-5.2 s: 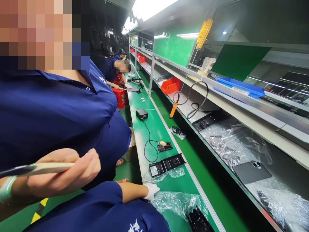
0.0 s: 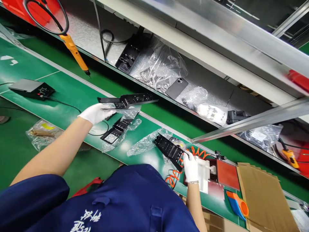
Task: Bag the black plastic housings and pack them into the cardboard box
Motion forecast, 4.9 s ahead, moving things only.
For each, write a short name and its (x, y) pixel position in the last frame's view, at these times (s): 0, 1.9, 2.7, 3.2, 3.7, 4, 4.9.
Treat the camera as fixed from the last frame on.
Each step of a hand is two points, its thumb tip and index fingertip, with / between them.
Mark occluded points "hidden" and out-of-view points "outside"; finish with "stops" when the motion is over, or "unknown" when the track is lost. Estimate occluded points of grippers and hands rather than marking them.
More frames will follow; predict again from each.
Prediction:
long black plastic housing: (170, 151) (164, 136) (181, 147) (182, 150) (183, 156) (182, 156) (172, 151)
long black plastic housing: (128, 101) (130, 128) (133, 130) (134, 132) hidden hidden hidden
clear plastic bag: (143, 143) (143, 143) (143, 143) (151, 145) (150, 158) stops
left hand: (109, 108)/(111, 106) (121, 141)/(122, 136) unknown
right hand: (185, 154)/(183, 152) (179, 145)/(177, 152) (200, 166)/(199, 171) unknown

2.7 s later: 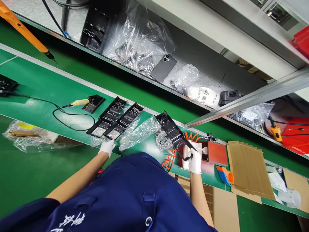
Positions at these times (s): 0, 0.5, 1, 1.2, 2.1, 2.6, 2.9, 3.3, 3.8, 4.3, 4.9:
long black plastic housing: (174, 133) (173, 137) (171, 145) (169, 145) (157, 141) (152, 139) (150, 137) (153, 143) (157, 150) (158, 149) (157, 147)
clear plastic bag: (139, 133) (143, 134) (130, 152) (130, 152) (130, 152) (130, 152) hidden hidden hidden hidden hidden

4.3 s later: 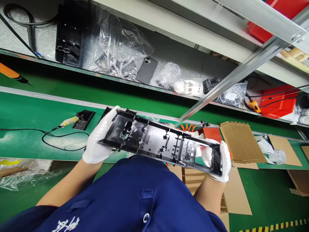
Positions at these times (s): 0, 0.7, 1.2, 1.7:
long black plastic housing: (160, 142) (159, 140) (155, 140) (150, 139)
left hand: (109, 117)/(118, 107) (108, 114)/(121, 108) (106, 115)/(118, 106) (89, 120)/(113, 110)

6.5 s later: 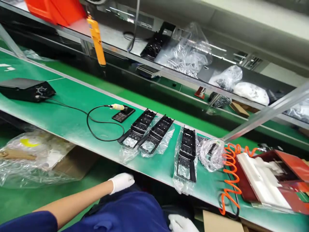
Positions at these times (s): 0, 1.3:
left hand: (134, 184)/(131, 189) (131, 132)/(130, 126)
right hand: (171, 215)/(166, 217) (161, 139)/(166, 140)

